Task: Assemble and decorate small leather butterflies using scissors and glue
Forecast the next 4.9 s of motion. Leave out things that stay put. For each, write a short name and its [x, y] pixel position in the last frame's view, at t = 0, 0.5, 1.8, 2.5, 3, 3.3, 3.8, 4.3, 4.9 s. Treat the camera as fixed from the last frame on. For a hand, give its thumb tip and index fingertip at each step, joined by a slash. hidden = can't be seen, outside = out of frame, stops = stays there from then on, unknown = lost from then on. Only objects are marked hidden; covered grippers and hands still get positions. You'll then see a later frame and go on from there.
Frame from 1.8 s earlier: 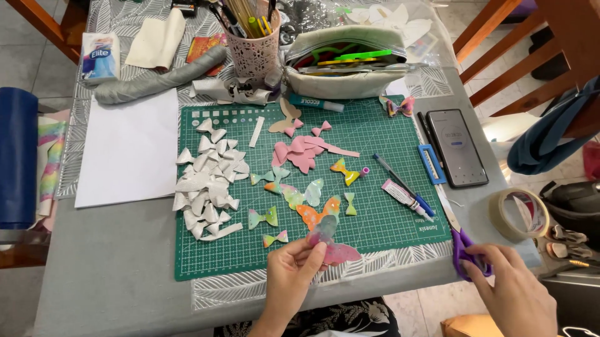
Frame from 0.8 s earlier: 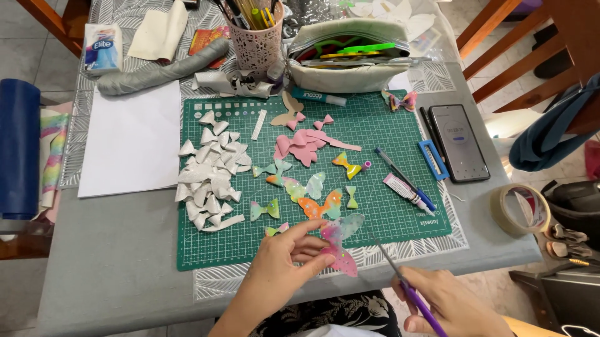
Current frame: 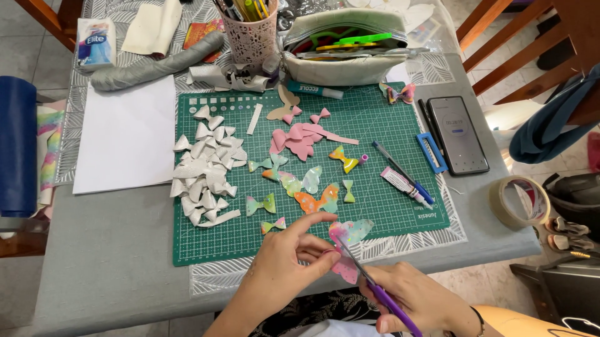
pink and teal leather butterfly: [346, 247] [349, 252] [351, 256] stops
left hand: [338, 258]/[339, 219] [342, 261]/[343, 219] [343, 267]/[346, 222] [341, 269]/[347, 222] [347, 265]/[336, 245] [349, 264]/[345, 262] [351, 268]/[346, 272] [352, 268]/[349, 271] [354, 269]/[351, 272]
right hand: [379, 327]/[374, 302] [377, 330]/[375, 303] [381, 332]/[386, 308] [382, 331]/[390, 309] [378, 328]/[384, 307] [373, 325]/[330, 277] [369, 326]/[333, 297] [361, 323]/[347, 305] [360, 327]/[357, 314]

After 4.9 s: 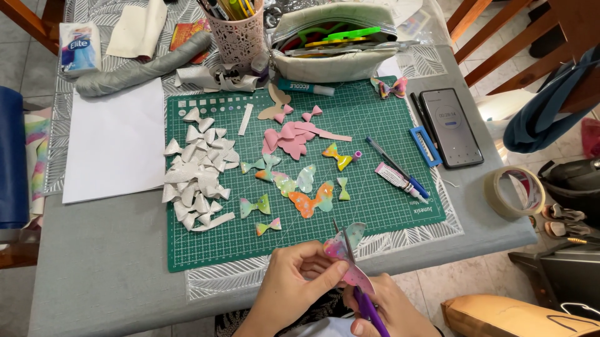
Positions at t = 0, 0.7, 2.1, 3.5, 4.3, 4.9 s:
pink and teal leather butterfly: [346, 255] [351, 255] [364, 257] [376, 264] [361, 258] [322, 277]
purple-handled scissors: [356, 284] [360, 284] [361, 280] [369, 281] [421, 255] [451, 231]
left hand: [347, 267]/[345, 269] [344, 247]/[343, 251] [355, 259]/[351, 264] [359, 253]/[356, 257] [349, 251]/[348, 253] [315, 269]/[306, 257]
right hand: [354, 325]/[352, 311] [355, 320]/[366, 315] [359, 317]/[330, 269] [368, 316]/[369, 307] [407, 282]/[425, 283] [473, 258]/[462, 232]

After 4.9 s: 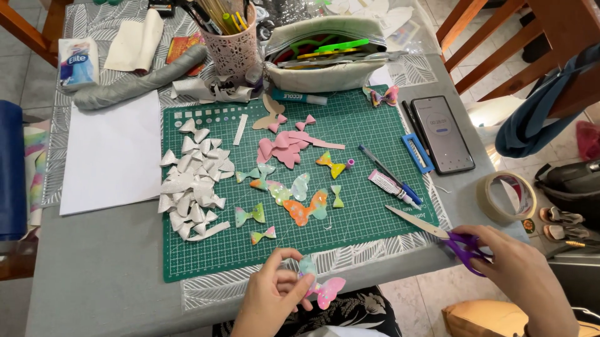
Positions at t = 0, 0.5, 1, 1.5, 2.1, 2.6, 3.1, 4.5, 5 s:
pink and teal leather butterfly: [319, 286] [308, 250] [304, 246] [304, 246] [304, 246] [304, 246] [304, 246] [341, 282] [342, 284]
purple-handled scissors: [448, 237] [438, 227] [438, 227] [438, 227] [438, 227] [438, 227] [438, 227] [432, 256] [350, 292]
pink and white glue tube: [390, 186] [390, 186] [390, 186] [390, 186] [390, 186] [382, 176] [381, 177] [388, 184] [388, 184]
left hand: [312, 278]/[303, 265] [312, 248]/[286, 235] [287, 276]/[278, 274] [288, 283]/[285, 276] [302, 261]/[301, 246] [284, 277]/[273, 280] [291, 254]/[275, 251] [331, 260]/[326, 245] [332, 253]/[331, 251]
right hand: [470, 264]/[459, 238] [333, 227]/[333, 220] [333, 223]/[336, 221] [461, 200]/[459, 192] [391, 200]/[390, 191] [389, 188]/[396, 186] [386, 189]/[396, 184] [406, 276]/[416, 269] [345, 332]/[328, 294]

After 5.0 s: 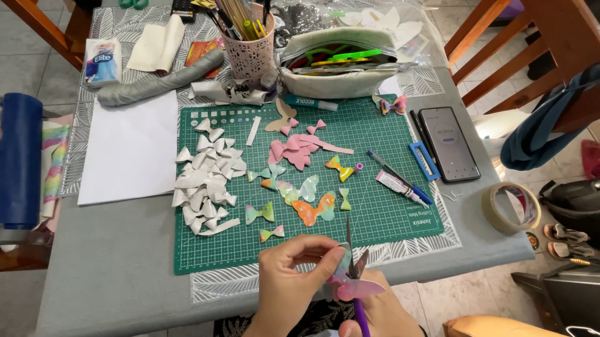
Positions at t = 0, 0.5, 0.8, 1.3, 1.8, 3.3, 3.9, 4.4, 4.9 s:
pink and teal leather butterfly: [349, 280] [348, 277] [348, 276] [351, 277] [351, 282] [347, 294] [346, 295] [343, 293] [336, 267]
purple-handled scissors: [355, 290] [351, 288] [351, 289] [354, 291] [356, 293] [368, 296] [372, 293] [377, 286] [429, 244]
left hand: [340, 250]/[339, 249] [342, 251]/[337, 246] [341, 251]/[336, 247] [344, 252]/[338, 249] [344, 254]/[343, 251] [344, 261]/[340, 263] [346, 264]/[343, 263] [347, 261]/[345, 261] [329, 241]/[328, 227]
right hand: [351, 327]/[333, 293] [338, 321]/[344, 305] [337, 317]/[339, 302] [340, 318]/[344, 301] [349, 323]/[349, 311] [358, 327]/[341, 317] [366, 328]/[339, 316] [367, 324]/[381, 309] [414, 275]/[434, 253]

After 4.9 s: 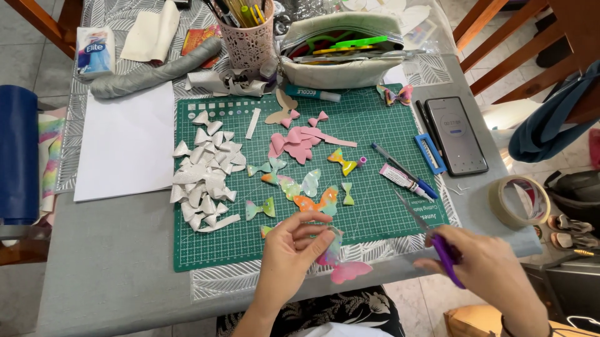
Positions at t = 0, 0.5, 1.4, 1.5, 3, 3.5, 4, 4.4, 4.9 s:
pink and teal leather butterfly: [338, 262] [323, 238] [315, 239] stops
purple-handled scissors: [433, 238] [439, 228] [429, 223] stops
pink and white glue tube: [401, 180] [401, 180] [392, 169] [391, 170] [334, 228] [332, 228] [332, 228] [332, 230] [337, 230]
left hand: [331, 236]/[330, 221] [313, 229]/[304, 221] [314, 270]/[307, 244] [320, 275]/[309, 249] [312, 270]/[313, 248] stops
right hand: [418, 269]/[438, 247] [458, 251]/[446, 224] [411, 185]/[413, 175] [409, 186]/[409, 175] [334, 233]/[330, 230] stops

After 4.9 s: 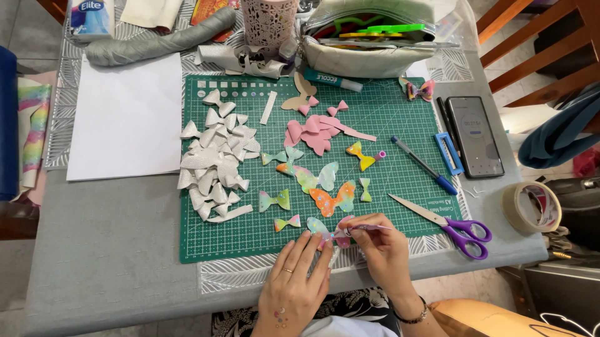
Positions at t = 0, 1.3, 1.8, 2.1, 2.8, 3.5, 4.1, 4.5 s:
pink and white glue tube: [364, 228] [409, 200] [407, 204] stops
green pastel leather bow: [274, 199] [274, 199] [278, 192] [335, 229] [338, 234] [333, 233] stops
left hand: [329, 268]/[332, 244] [298, 253]/[291, 244] [267, 204]/[265, 185] [328, 238]/[323, 216] [327, 246]/[332, 238] [323, 248]/[326, 240] [323, 247]/[324, 241] [327, 252]/[328, 240]
right hand: [354, 229]/[350, 228] [411, 207]/[415, 196] [423, 220]/[424, 210] [360, 251]/[358, 225] [350, 246]/[346, 237] [348, 246]/[342, 238] [347, 246]/[340, 239] [350, 250]/[340, 241]

